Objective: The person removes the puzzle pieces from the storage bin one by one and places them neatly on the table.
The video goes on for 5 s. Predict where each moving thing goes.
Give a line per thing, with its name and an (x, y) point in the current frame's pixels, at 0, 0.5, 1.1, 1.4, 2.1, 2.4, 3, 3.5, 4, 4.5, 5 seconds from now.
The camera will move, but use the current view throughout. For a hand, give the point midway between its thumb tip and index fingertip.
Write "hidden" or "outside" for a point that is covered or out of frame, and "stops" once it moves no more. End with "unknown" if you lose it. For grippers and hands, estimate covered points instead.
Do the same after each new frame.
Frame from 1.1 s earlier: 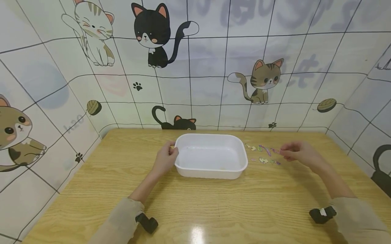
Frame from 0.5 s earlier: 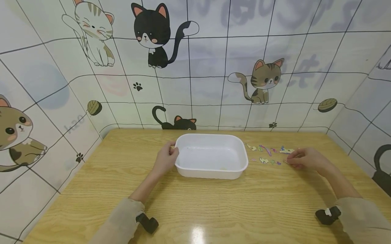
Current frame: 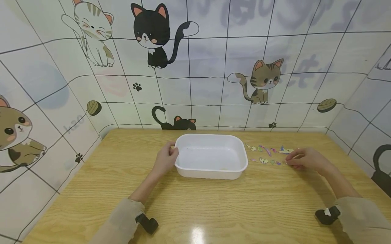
right hand: (289, 162) (288, 153) (261, 144) (242, 144) (214, 165) (215, 168) (225, 170) (221, 167) (219, 161) stops

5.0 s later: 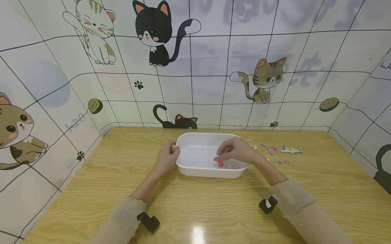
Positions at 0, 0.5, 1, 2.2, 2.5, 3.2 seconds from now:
red puzzle piece: (219, 161) (223, 152) (237, 145) (287, 151) (294, 158) hidden
right hand: (222, 157) (227, 151) (242, 145) (294, 149) (303, 158) unknown

